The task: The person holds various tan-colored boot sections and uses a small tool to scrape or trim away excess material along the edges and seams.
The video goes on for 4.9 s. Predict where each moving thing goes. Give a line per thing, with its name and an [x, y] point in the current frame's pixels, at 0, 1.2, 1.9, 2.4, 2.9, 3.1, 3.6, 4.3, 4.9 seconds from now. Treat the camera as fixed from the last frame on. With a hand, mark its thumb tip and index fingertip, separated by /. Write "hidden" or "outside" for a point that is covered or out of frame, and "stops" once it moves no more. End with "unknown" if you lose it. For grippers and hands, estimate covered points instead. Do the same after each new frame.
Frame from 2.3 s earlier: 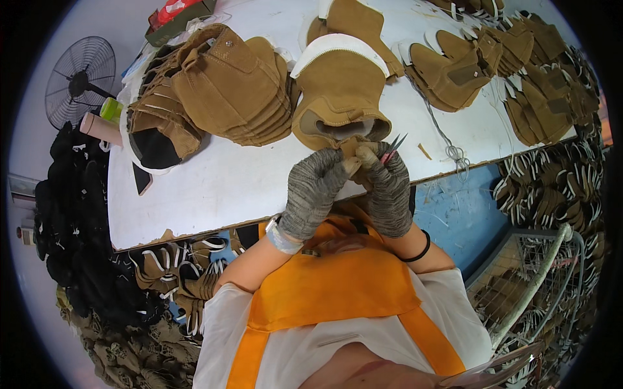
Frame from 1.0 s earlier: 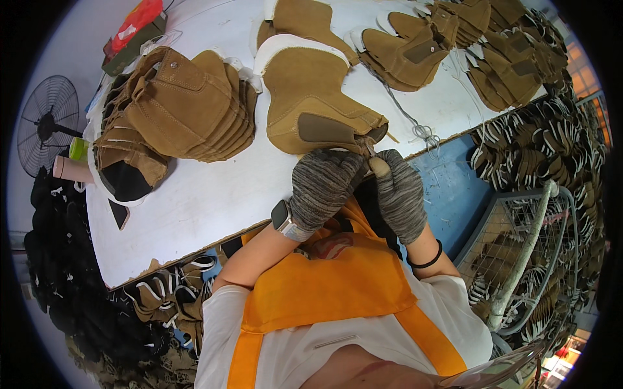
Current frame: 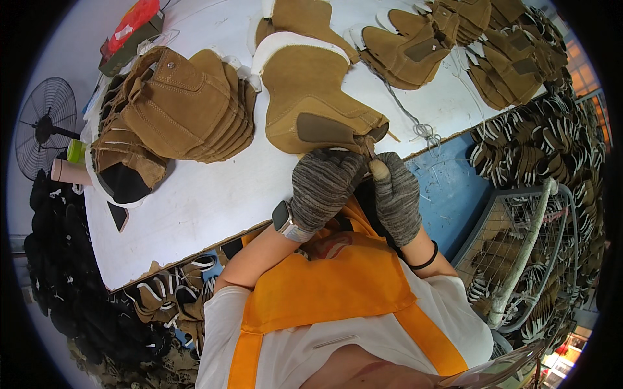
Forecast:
tan suede boot upper: [311, 96] [301, 94] [307, 107] [335, 111] [323, 96] [323, 83] [345, 85] [333, 88] [326, 87]
pink thread snips: [371, 152] [376, 106] hidden hidden hidden hidden hidden hidden hidden
left hand: [358, 170]/[356, 164] [330, 157]/[329, 152] [359, 206]/[347, 202] [299, 117]/[332, 107] [322, 127]/[333, 106] [324, 124]/[324, 102] [320, 142]/[311, 108] [329, 148]/[302, 110] [315, 141]/[309, 105]
right hand: [373, 164]/[371, 167] [381, 109]/[382, 93] [398, 103]/[387, 102] [439, 115]/[417, 108] [373, 141]/[389, 100] [366, 135]/[395, 97] [340, 160]/[345, 136] [342, 147]/[387, 125] [331, 164]/[365, 136]

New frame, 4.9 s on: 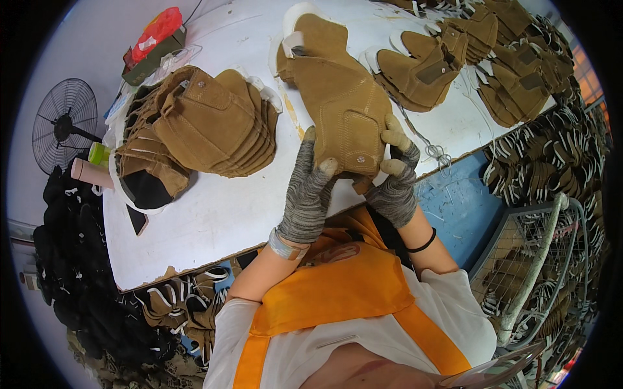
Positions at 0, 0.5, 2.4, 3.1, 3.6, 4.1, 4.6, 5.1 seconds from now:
tan suede boot upper: [343, 112] [346, 108] [185, 106] [206, 115] [200, 110] stops
tan suede boot upper: [323, 35] [323, 35] [323, 35] [323, 35] [323, 35] [323, 35] [333, 68] [365, 69]
left hand: [332, 161]/[327, 128] [332, 166]/[317, 130] [151, 74]/[161, 66] [171, 93]/[177, 74] [136, 117]/[152, 88] [296, 102]/[291, 85] [289, 71]/[284, 76] [284, 78]/[284, 79]
right hand: [346, 183]/[377, 157] [359, 164]/[381, 137] [163, 125]/[172, 60] [191, 67]/[191, 72] [279, 103]/[283, 84] [340, 92]/[347, 86] [357, 82]/[360, 80] [399, 79]/[402, 74]

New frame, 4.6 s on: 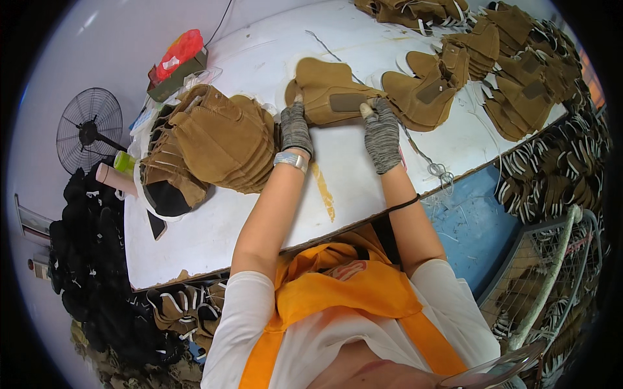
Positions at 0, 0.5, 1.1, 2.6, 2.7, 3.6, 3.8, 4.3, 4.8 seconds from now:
tan suede boot upper: [333, 93] [354, 94] [335, 112] [327, 119] [328, 119] [319, 123] [322, 122] [321, 124] [321, 127]
left hand: [299, 96]/[296, 100] [295, 102]/[296, 103] [314, 132]/[324, 113] [303, 139]/[308, 121] [303, 140]/[308, 122] [298, 137]/[297, 120] [302, 139]/[303, 123] [308, 139]/[312, 122] [309, 140]/[309, 122]
right hand: [361, 105]/[364, 103] [395, 100]/[399, 96] [364, 165]/[371, 164] [438, 173]/[441, 160] [421, 175]/[427, 158] [395, 166]/[383, 167] [380, 157]/[391, 134] [380, 144]/[374, 121] [369, 128]/[368, 128]

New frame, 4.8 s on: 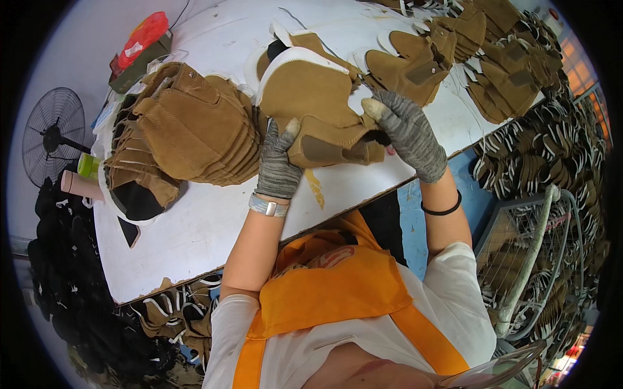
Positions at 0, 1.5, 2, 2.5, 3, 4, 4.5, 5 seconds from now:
tan suede boot upper: [313, 109] [316, 119] [170, 71] [183, 102] [178, 113] [184, 108] stops
tan suede boot upper: [311, 46] [311, 46] [311, 46] [311, 46] [311, 46] [318, 68] [346, 86] [383, 121]
left hand: [296, 123]/[293, 103] [266, 130]/[267, 88] [149, 118]/[149, 107] [130, 130]/[123, 116] [170, 96]/[148, 82] [256, 145]/[226, 108] [304, 100]/[310, 106] [298, 111]/[306, 107]
right hand: [369, 110]/[364, 110] [357, 114]/[347, 83] [231, 71]/[222, 61] [229, 46]/[243, 44] [159, 56]/[145, 58] [344, 79]/[356, 73] [385, 92]/[387, 85] [443, 103]/[443, 95]

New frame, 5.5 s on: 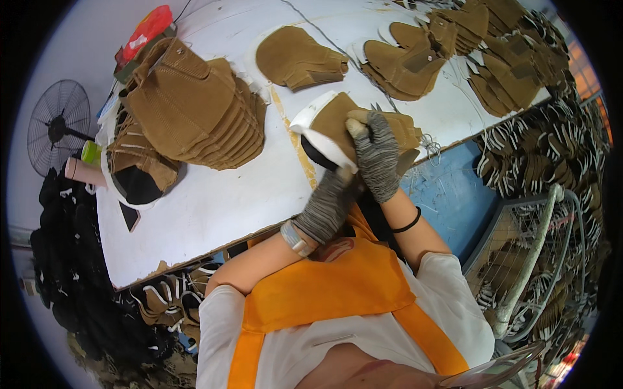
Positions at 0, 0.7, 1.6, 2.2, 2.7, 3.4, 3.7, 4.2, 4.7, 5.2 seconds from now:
tan suede boot upper: [349, 131] [324, 95] [316, 102] [325, 107] [310, 94] [306, 94] [302, 84] [300, 88] [308, 90] [296, 84]
left hand: [340, 162]/[356, 148] [282, 95]/[301, 87] [302, 120]/[322, 97] [301, 131]/[319, 102] [309, 134]/[316, 106] [291, 126]/[304, 95] [315, 140]/[310, 106] [326, 149]/[318, 119] [322, 148]/[317, 118] [317, 138]/[308, 110]
right hand: [350, 125]/[351, 117] [387, 129]/[400, 95] [373, 122]/[404, 80] [392, 69]/[376, 73] [399, 119]/[400, 117] [381, 121]/[360, 129] [387, 123]/[393, 113] [386, 135]/[393, 122] [400, 129]/[394, 132] [382, 131]/[390, 128]

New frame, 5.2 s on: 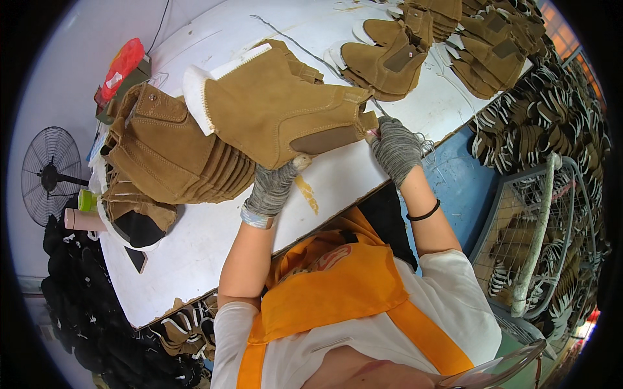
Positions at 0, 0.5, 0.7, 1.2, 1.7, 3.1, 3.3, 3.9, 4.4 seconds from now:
tan suede boot upper: [277, 107] [283, 111] [283, 112] [288, 113] [289, 114] [282, 115] [293, 116] [304, 122] [309, 112]
pink thread snips: [372, 135] [408, 129] [388, 144] [382, 144] [376, 142] [364, 129] hidden hidden hidden
left hand: [308, 160]/[294, 131] [315, 161]/[299, 129] [318, 164]/[302, 130] [319, 165]/[306, 133] [320, 165]/[306, 132] [274, 149]/[286, 116] [285, 161]/[293, 118] [279, 146]/[295, 116] [275, 133]/[292, 108]
right hand: [372, 137]/[380, 131] [410, 135]/[400, 133] [386, 150]/[387, 124] [382, 152]/[383, 127] [377, 150]/[378, 127] [369, 133]/[371, 114] [377, 121]/[363, 109] [372, 139]/[367, 124] [390, 122]/[375, 116]

